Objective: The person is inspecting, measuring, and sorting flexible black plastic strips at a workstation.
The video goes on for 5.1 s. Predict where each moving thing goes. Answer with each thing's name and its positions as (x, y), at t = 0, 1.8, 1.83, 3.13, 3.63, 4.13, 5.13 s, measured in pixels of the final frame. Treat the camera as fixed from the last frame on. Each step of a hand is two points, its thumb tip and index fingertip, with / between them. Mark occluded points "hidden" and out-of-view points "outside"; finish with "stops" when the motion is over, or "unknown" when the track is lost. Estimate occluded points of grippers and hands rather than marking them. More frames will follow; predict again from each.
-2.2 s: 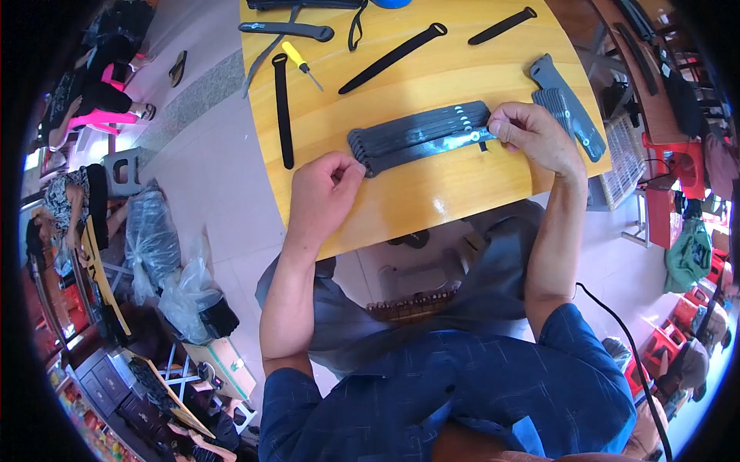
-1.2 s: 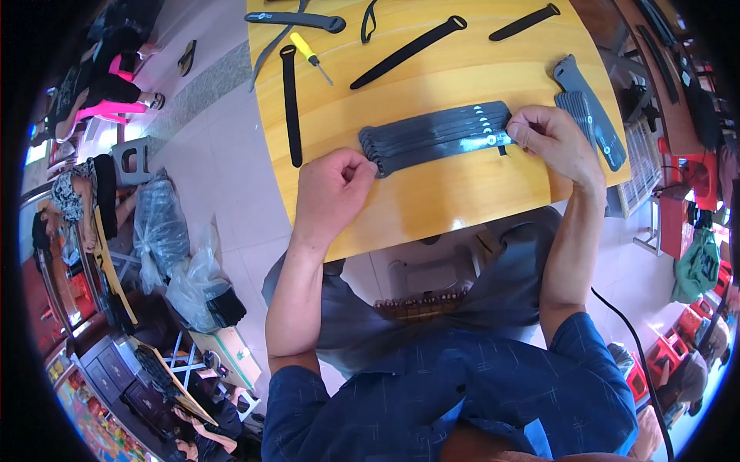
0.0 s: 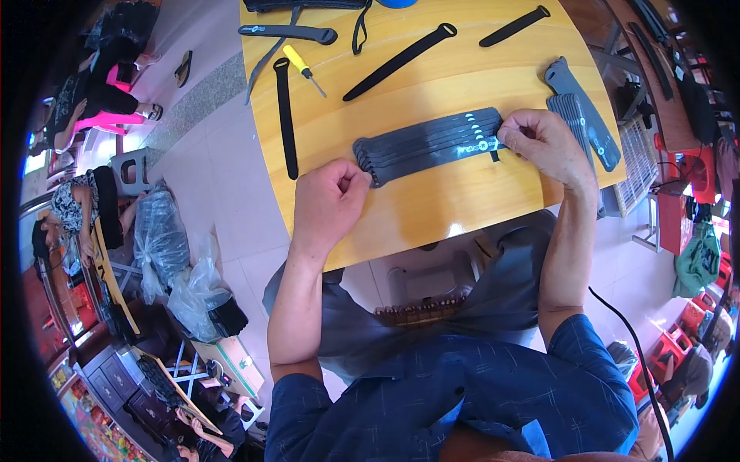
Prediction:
black strap with white logo: (437, 159) (435, 149) (434, 149) (426, 147) (439, 137) stops
black strap with white logo: (400, 60) (400, 60) (400, 60) (400, 60) (400, 60) (400, 60) (417, 52)
left hand: (363, 178)/(361, 185) (366, 173)/(362, 179) (365, 173)/(362, 179) (360, 172)/(349, 183) (371, 175)/(360, 180) (405, 186)/(391, 153) (353, 199)/(348, 182)
right hand: (499, 133)/(508, 144) (502, 130)/(509, 139) (501, 130)/(509, 139) (501, 126)/(519, 133) (403, 230)/(412, 161) (464, 178)/(505, 123) (366, 94)/(365, 77)

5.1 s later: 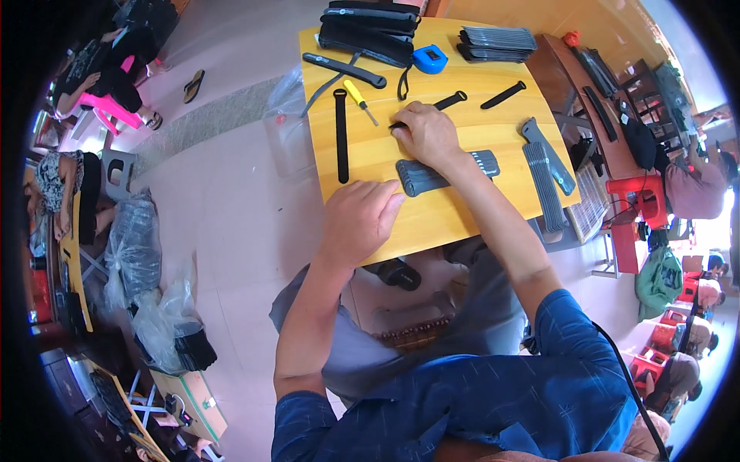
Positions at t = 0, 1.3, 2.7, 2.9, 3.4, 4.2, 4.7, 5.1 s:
black strap with white logo: (437, 107) (451, 189) stops
left hand: (398, 199)/(395, 186) (400, 204)/(397, 212) (395, 199)/(389, 207) stops
right hand: (398, 132)/(398, 119) (499, 170)/(497, 176) (495, 173)/(497, 179) stops

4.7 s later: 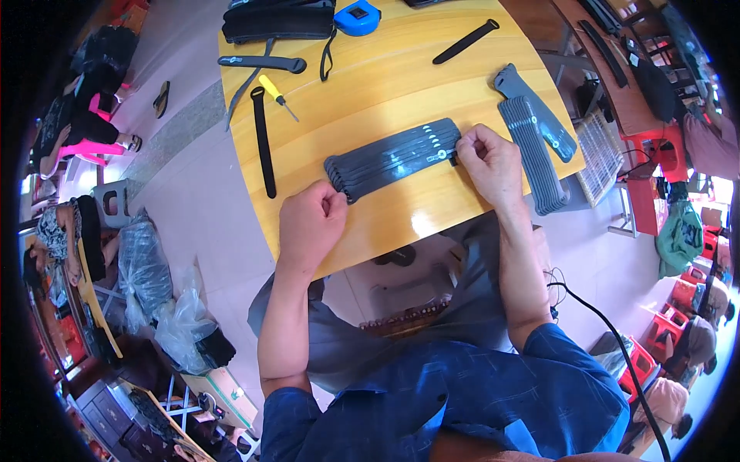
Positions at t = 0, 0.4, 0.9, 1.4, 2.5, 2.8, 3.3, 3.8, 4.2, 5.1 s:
black strap with white logo: (404, 171) (404, 172) (404, 173) (401, 172) (401, 170) (403, 167) (388, 172) (394, 174) (407, 166) (395, 176)
left hand: (338, 198)/(333, 205) (338, 197)/(333, 205) (339, 196)/(333, 203) (339, 196)/(332, 203) (344, 191)/(339, 197) (347, 188)/(341, 192) (352, 184)/(345, 185) (349, 187)/(342, 190) (346, 190)/(341, 194) (343, 191)/(338, 195)
right hand: (462, 144)/(466, 147) (464, 145)/(467, 149) (464, 144)/(469, 148) (451, 151)/(463, 152) (455, 153)/(461, 157) (451, 160)/(454, 171) (417, 175)/(432, 176) (444, 178)/(451, 183) (479, 133)/(488, 138) (414, 167)/(417, 159)

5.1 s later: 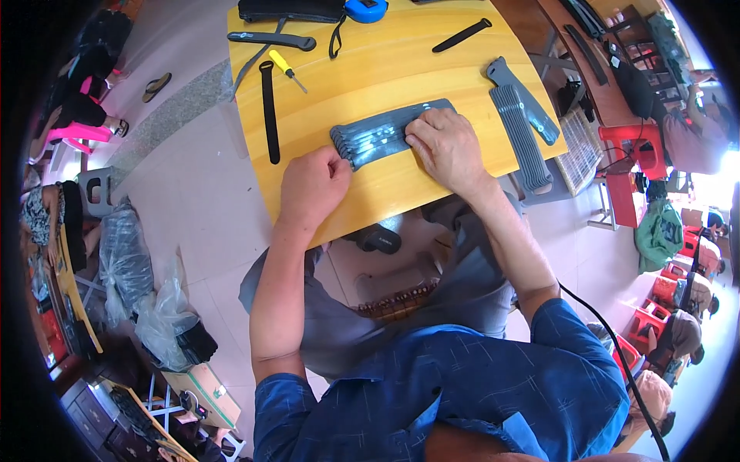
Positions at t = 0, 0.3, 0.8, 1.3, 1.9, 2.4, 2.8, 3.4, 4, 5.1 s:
black strap with white logo: (394, 149) (401, 146) (401, 147) (409, 141) (377, 149) (374, 146) (382, 143) (425, 157) (399, 143) (404, 145)
left hand: (344, 163)/(337, 167) (344, 163)/(336, 168) (346, 164)/(337, 169) (376, 157)/(372, 137) (440, 142)/(439, 125) (445, 138)/(440, 134) (372, 164)/(371, 162) (423, 165)/(432, 152) (363, 167)/(363, 155) (378, 178)/(381, 157)
right hand: (412, 141)/(416, 134) (439, 128)/(445, 121) (444, 118)/(449, 113) (453, 132)/(465, 122) (452, 131)/(457, 120) (453, 129)/(442, 118) (452, 129)/(442, 114) (387, 160)/(388, 134) (434, 127)/(441, 125) (444, 125)/(453, 122)

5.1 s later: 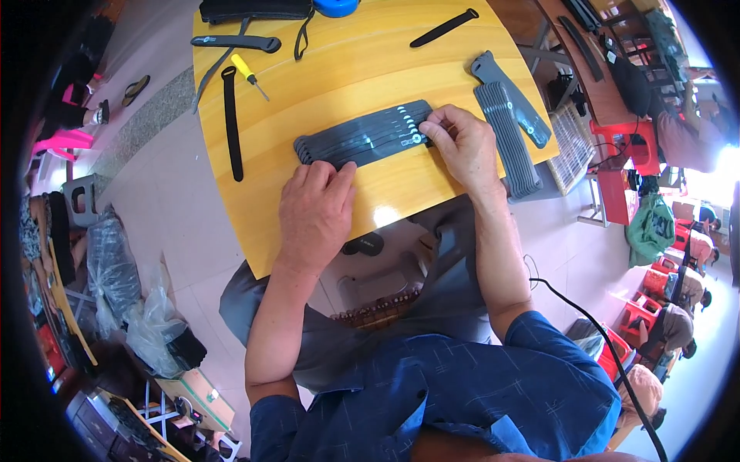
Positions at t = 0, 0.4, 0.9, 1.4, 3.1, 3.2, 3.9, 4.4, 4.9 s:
black strap with white logo: (232, 124) (232, 124) (232, 124) (232, 124) (327, 185) (337, 186) (369, 201) (369, 171) (380, 160)
left hand: (349, 190)/(352, 168) (349, 189)/(352, 167) (295, 169)/(299, 149) (248, 162)/(248, 146) (276, 259)/(281, 250) (288, 261)/(292, 253) (300, 197)/(297, 192) (309, 203)/(310, 210) (318, 197)/(316, 208)
right hand: (423, 128)/(433, 125) (428, 123)/(437, 122) (417, 123)/(433, 97) (331, 108)/(342, 63) (319, 217)/(302, 209) (326, 213)/(307, 205) (369, 207)/(374, 199) (424, 149)/(422, 149) (443, 133)/(437, 133)

